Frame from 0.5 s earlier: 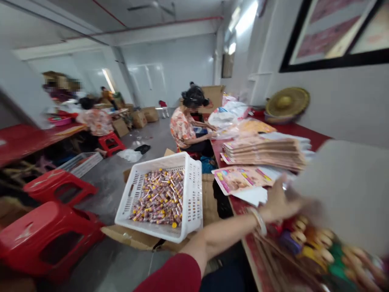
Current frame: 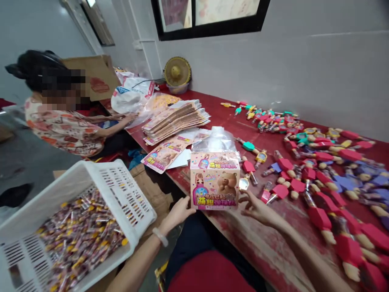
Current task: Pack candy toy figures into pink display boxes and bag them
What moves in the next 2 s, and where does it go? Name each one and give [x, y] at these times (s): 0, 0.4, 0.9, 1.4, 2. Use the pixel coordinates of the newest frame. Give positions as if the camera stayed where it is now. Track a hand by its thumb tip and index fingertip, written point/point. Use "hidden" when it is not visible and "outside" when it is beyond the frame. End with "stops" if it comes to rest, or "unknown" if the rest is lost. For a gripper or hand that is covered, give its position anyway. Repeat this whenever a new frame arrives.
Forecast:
pink display box: [215, 182] [215, 167] [216, 165] [206, 163] [242, 185]
left hand: [196, 208]/[195, 204] [192, 181]/[193, 175] [193, 181]/[196, 177] [190, 152]/[189, 145] [202, 165]/[204, 166]
right hand: [242, 204]/[237, 193] [233, 181]/[233, 181] [240, 172]/[238, 171] [212, 161]/[213, 151] [217, 170]/[225, 155]

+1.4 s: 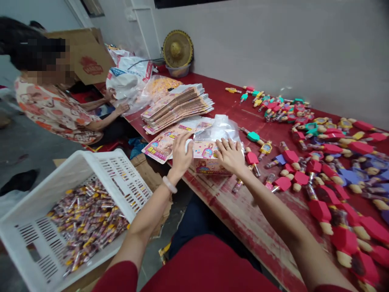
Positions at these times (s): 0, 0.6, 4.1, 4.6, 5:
pink display box: [210, 156] [246, 179] hidden [228, 172] [228, 172]
clear plastic bag: [219, 130] [219, 130] [238, 161] [228, 187] [226, 185]
left hand: [193, 144]/[193, 136] [205, 157]/[207, 158] [223, 137]/[223, 142] [186, 201]/[188, 201] [198, 208]/[196, 212]
right hand: [216, 153]/[217, 143] [220, 163]/[229, 147] unknown

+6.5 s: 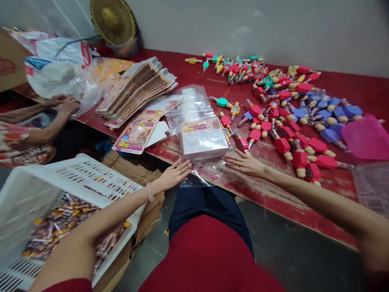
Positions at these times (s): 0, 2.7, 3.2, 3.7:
pink display box: [139, 131] [139, 131] [131, 129] [119, 115]
left hand: [182, 175]/[190, 172] [175, 135]/[174, 136] [152, 125]/[154, 128] [82, 85]/[90, 93]

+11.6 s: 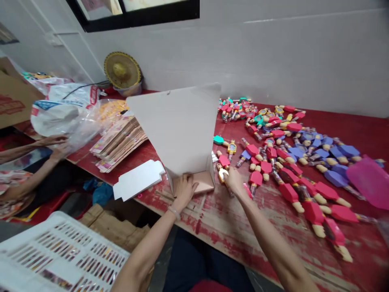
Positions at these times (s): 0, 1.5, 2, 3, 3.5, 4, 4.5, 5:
red candy toy figure: [224, 161] [227, 162] [185, 185] [175, 176] [178, 172] [175, 173] [172, 174] hidden
red candy toy figure: hidden [288, 201] [195, 188] [194, 184] [191, 183] [192, 178] [190, 182] [178, 179]
left hand: [195, 181]/[192, 175] [228, 169]/[225, 164] [196, 199]/[192, 188] [171, 186]/[175, 178] [174, 181]/[178, 176] [189, 191]/[191, 180] [174, 176]/[176, 172] [172, 171]/[168, 168]
right hand: [224, 173]/[226, 170] [291, 209]/[284, 203] [201, 187]/[203, 186] [200, 182]/[200, 181] [197, 181]/[198, 179] [195, 179]/[198, 178] [197, 181]/[198, 178] [185, 176]/[187, 174]

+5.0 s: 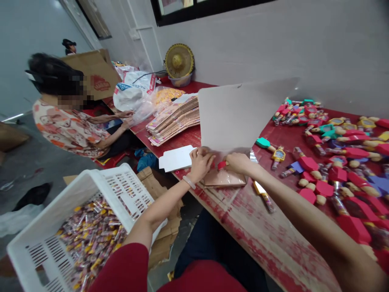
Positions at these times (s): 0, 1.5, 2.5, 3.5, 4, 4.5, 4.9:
red candy toy figure: hidden hidden [198, 159] [220, 161] stops
red candy toy figure: [222, 165] [215, 164] [211, 161] [231, 162] stops
red candy toy figure: hidden hidden hidden [297, 214] [229, 170] [225, 176] [224, 169]
red candy toy figure: hidden hidden hidden [339, 185] [326, 188] [282, 186] [238, 177]
left hand: [214, 157]/[210, 154] [206, 157]/[206, 158] [203, 153]/[203, 157] [267, 194]/[262, 175] [225, 174]/[223, 167] [224, 179]/[224, 174] [226, 174]/[225, 169]
right hand: [224, 165]/[226, 164] [219, 163]/[219, 165] [215, 165]/[216, 164] [297, 214]/[288, 214] [317, 192]/[336, 191] [294, 192]/[285, 187] [240, 180]/[240, 181]

